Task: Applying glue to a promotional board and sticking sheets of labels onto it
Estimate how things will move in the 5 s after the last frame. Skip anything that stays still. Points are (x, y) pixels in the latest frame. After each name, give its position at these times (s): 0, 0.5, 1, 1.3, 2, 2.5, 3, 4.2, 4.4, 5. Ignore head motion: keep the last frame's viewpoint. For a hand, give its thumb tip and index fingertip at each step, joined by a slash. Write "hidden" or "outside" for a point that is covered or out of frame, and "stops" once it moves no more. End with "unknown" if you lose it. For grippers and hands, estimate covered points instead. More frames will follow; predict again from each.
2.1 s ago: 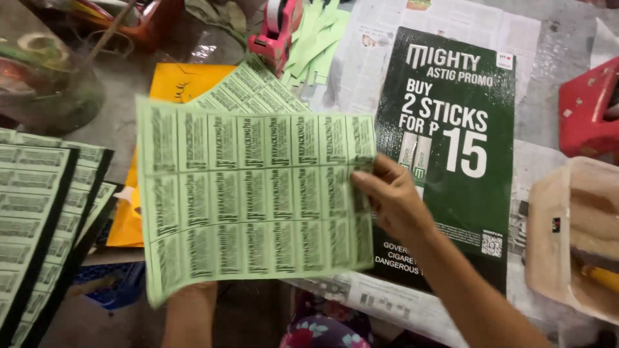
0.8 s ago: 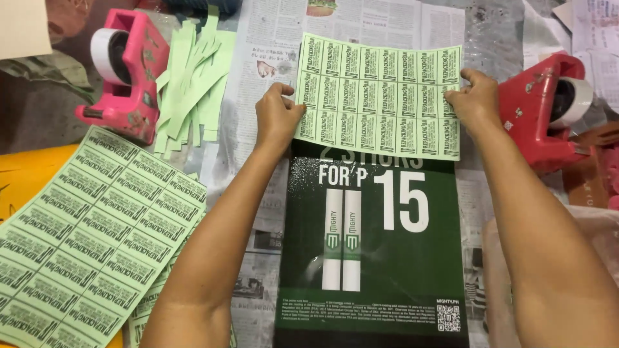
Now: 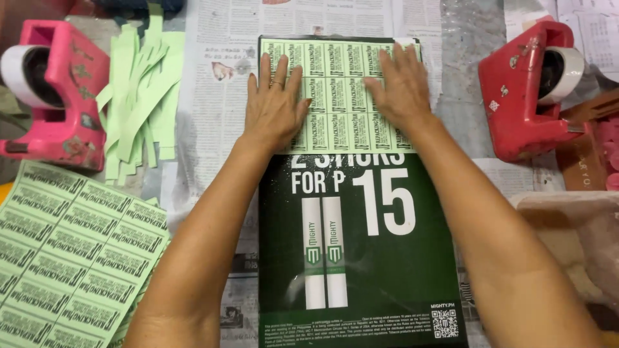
green three-row label sheet: (340, 95) (343, 98) (343, 97) (345, 96) (343, 99) (344, 99) (328, 131) stops
green three-row label sheet: (63, 266) (63, 266) (63, 266) (63, 266) (63, 266) (63, 266) (63, 266) outside outside outside
left hand: (306, 95)/(294, 67) (315, 104)/(298, 68) (318, 102)/(298, 66) (305, 72)/(281, 52) (298, 145)/(285, 89) (269, 152)/(272, 99) (122, 267)/(105, 271) outside outside outside
right hand: (371, 77)/(385, 50) (355, 85)/(372, 51) (354, 86)/(371, 52) (355, 85)/(373, 52) (325, 116)/(345, 69) (412, 151)/(407, 102) (483, 223)/(465, 181) outside (237, 336)/(232, 323) outside/(248, 333)

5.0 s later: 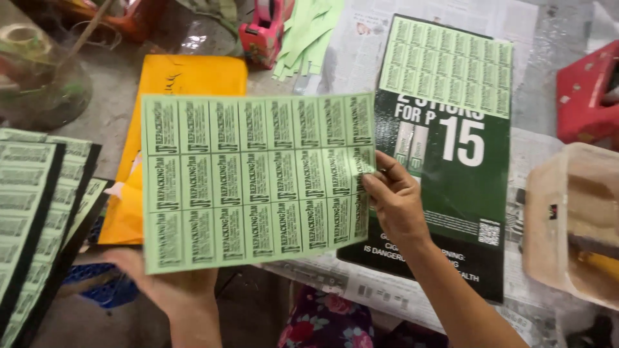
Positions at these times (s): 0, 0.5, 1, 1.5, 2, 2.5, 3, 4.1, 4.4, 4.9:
green three-row label sheet: (259, 180) (360, 126) (281, 134) (258, 166) (275, 156) (283, 156) (282, 156) (287, 155) (280, 166) (281, 163)
left hand: (110, 261)/(138, 214) (239, 168)/(239, 171) (191, 188)/(181, 206) (217, 205)/(201, 207) (240, 198)/(246, 192) (259, 201)/(251, 199) (265, 204)/(252, 200) (265, 208)/(256, 195) (242, 206)/(235, 192) (247, 193)/(214, 162)
right hand: (368, 181)/(372, 155) (462, 160)/(481, 131) (372, 143)/(384, 113) (234, 212)/(230, 180) (245, 206)/(240, 186) (260, 194)/(259, 188) (258, 192)/(255, 186) (260, 194)/(258, 186) (281, 183)/(271, 177) (278, 189)/(279, 166)

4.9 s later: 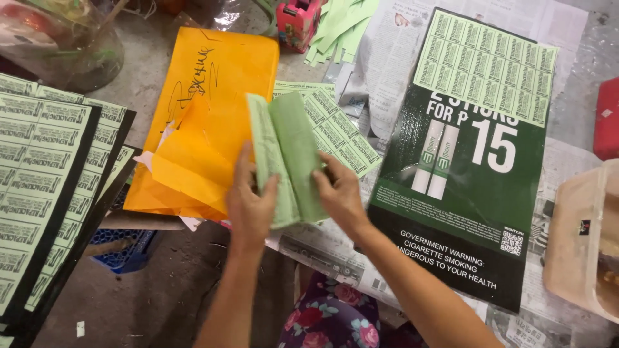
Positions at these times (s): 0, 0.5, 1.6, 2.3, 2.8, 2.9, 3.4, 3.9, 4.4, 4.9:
green three-row label sheet: (305, 150) (365, 118) (384, 152) (476, 144) (471, 149) stops
green three-row label sheet: (269, 159) (244, 103) (252, 112) stops
left hand: (275, 175)/(246, 140) (235, 134)/(187, 81) (312, 162)/(300, 142) (409, 140)/(404, 117) (465, 115)/(457, 94) (474, 115)/(461, 92) (443, 144)/(435, 117) stops
right hand: (308, 175)/(310, 152) (397, 142)/(393, 117) (468, 168)/(482, 144) (534, 172)/(557, 152) (498, 139)/(513, 121) (495, 140)/(509, 124) (485, 150)/(505, 136) stops

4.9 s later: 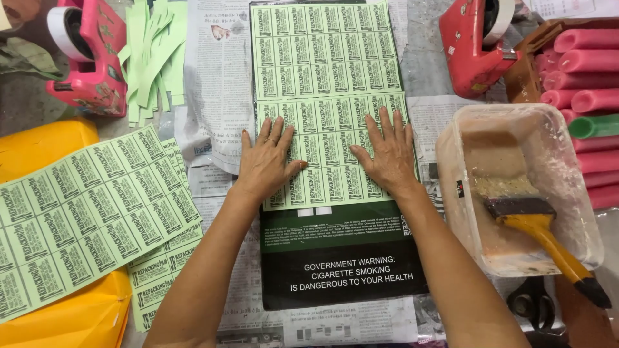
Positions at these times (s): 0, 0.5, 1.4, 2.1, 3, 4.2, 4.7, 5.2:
narrow green two-row label sheet: (161, 280) (161, 280) (161, 280) (161, 280) (160, 279) (325, 272) (346, 249) (344, 250)
left hand: (307, 159)/(291, 128) (273, 202)/(269, 154) (187, 234)/(182, 226) (222, 307)/(207, 298) (169, 307)/(171, 304) (243, 295)/(240, 282) (270, 272)/(269, 273) (283, 249)/(271, 237)
right hand: (350, 146)/(367, 118) (339, 156)/(358, 125) (347, 245)/(347, 220) (281, 313)/(270, 293) (171, 343)/(191, 274) (411, 263)/(409, 240) (427, 225)/(421, 205) (396, 235)/(400, 211)

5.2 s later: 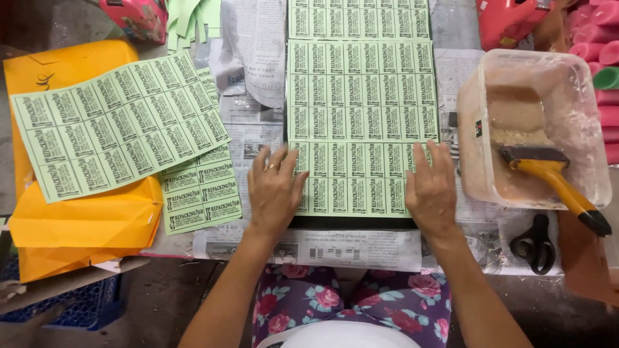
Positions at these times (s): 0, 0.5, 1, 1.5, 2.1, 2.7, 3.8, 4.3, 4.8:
green three-row label sheet: (359, 17) (359, 17) (359, 17) (359, 17) (359, 17) (359, 17) (120, 9) hidden hidden
green three-row label sheet: (362, 90) (362, 90) (362, 90) (362, 90) (362, 90) (362, 90) (166, 114) outside outside
narrow green two-row label sheet: (360, 179) (360, 179) (360, 179) (359, 180) (367, 179) (365, 182) (269, 232) (125, 266) outside
dark green Mighty promo board: (362, 97) (362, 97) (362, 97) (362, 97) (362, 97) (358, 120) (204, 144) (72, 219) outside
left hand: (303, 171)/(293, 160) (329, 179)/(320, 150) (339, 194)/(326, 161) (338, 197)/(324, 161) (286, 208)/(283, 168) (264, 221)/(269, 208) (88, 181)/(72, 144) unknown
right hand: (411, 167)/(418, 142) (387, 178)/(394, 156) (378, 182)/(390, 156) (388, 175)/(416, 153) (311, 220)/(318, 186) (312, 221)/(309, 196) (347, 247)/(346, 249) (329, 264)/(321, 226) (381, 249)/(376, 217)

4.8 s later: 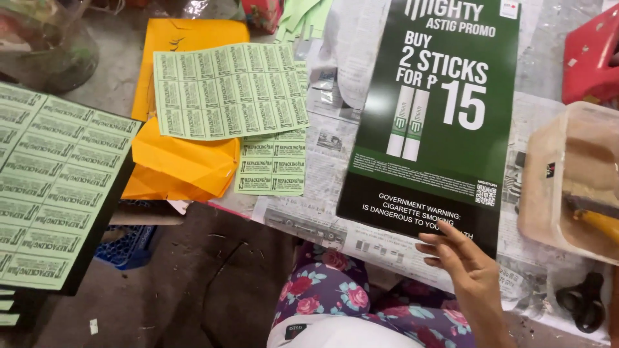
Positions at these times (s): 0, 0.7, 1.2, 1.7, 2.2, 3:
green three-row label sheet: (230, 91) (227, 89) (272, 72) (308, 56) (315, 41) (313, 56)
yellow-orange paper envelope: (184, 140) (184, 140) (184, 140) (184, 140) (184, 140) (187, 113)
left hand: (94, 182)/(33, 153) (253, 144)/(242, 127) (299, 114)/(301, 88) (347, 94)/(349, 84) (349, 109)/(352, 56) (231, 185)/(240, 157)
right hand: (440, 248)/(439, 220) (446, 274)/(443, 243) (424, 276)/(422, 247) (414, 263)/(411, 233) (403, 256)/(398, 225) (383, 271)/(373, 245)

